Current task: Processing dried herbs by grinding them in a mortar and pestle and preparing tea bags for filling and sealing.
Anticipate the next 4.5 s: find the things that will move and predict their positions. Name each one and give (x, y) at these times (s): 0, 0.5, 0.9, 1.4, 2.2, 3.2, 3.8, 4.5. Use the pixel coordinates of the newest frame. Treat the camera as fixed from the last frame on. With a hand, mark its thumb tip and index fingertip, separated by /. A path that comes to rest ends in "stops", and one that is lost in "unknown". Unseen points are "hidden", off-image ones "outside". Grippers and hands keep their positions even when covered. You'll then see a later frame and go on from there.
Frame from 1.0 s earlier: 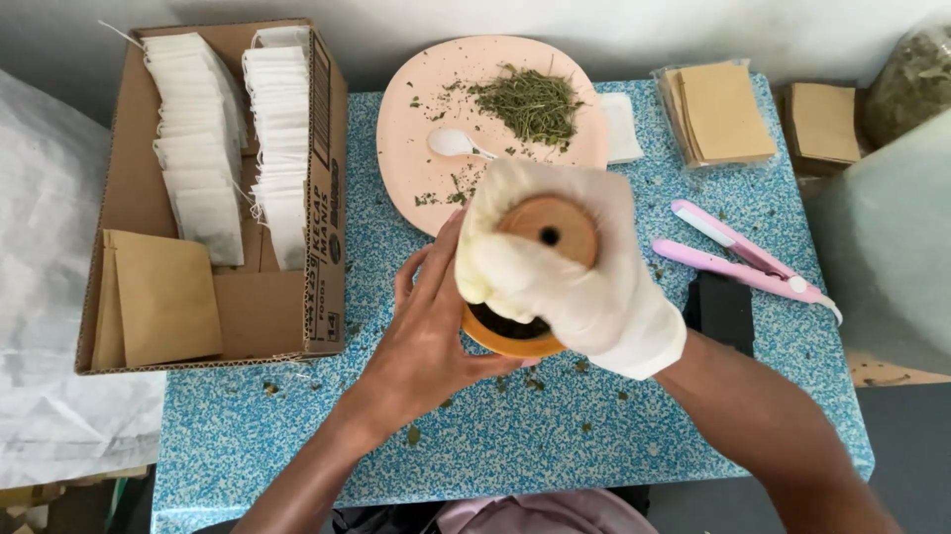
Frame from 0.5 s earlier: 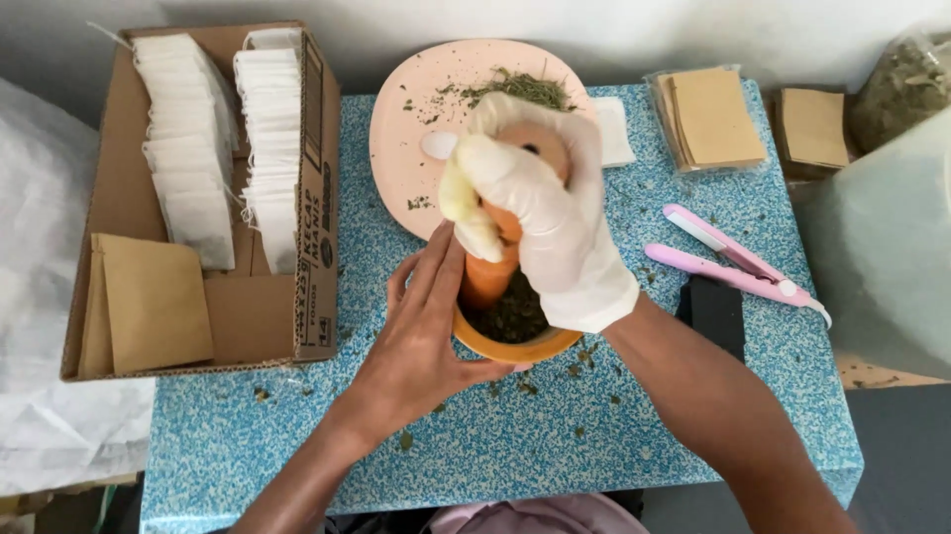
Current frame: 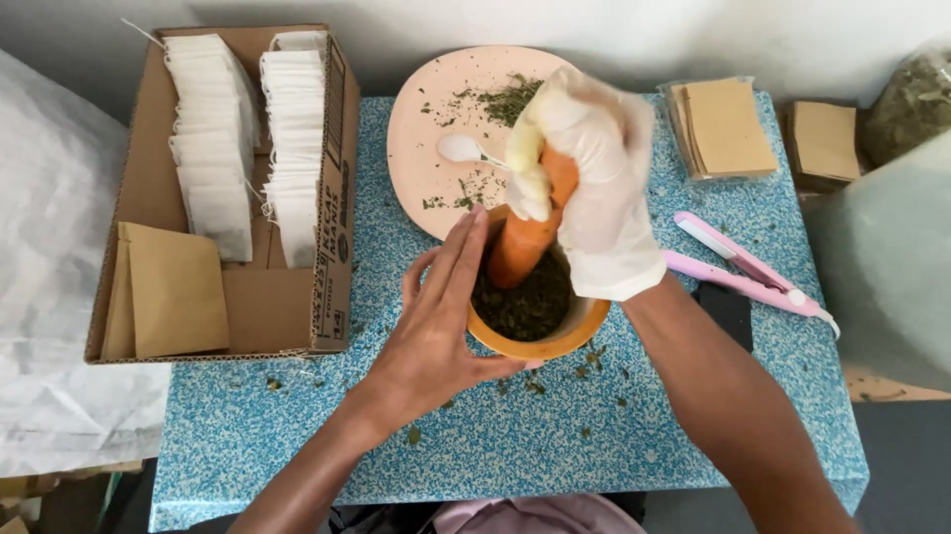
orange wooden pestle: (541, 205) (590, 237) (592, 257) (544, 243) (576, 233) (570, 218) (586, 218) (591, 254)
left hand: (538, 374)/(480, 217) (513, 380)/(493, 202) (523, 374)/(481, 216) (536, 376)/(472, 228) (532, 385)/(484, 209) (532, 388)/(477, 205) stops
right hand: (540, 106)/(524, 159) (618, 142)/(589, 172) (580, 186)/(577, 202) (508, 176)/(520, 209) (538, 179)/(545, 223) (547, 152)/(555, 171) (561, 163)/(572, 205) (544, 213)/(544, 246)

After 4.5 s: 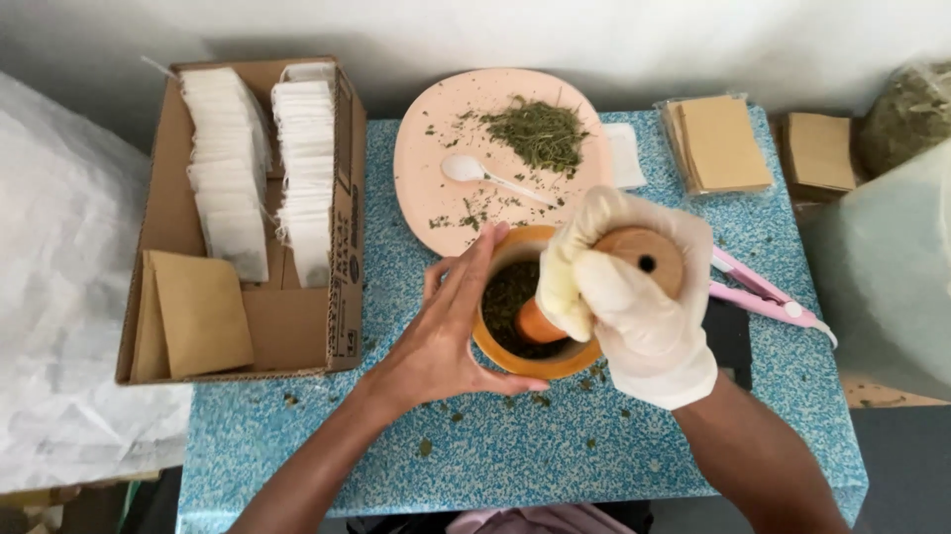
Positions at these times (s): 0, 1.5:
right hand: (548, 254)/(548, 285) (567, 255)/(574, 283)

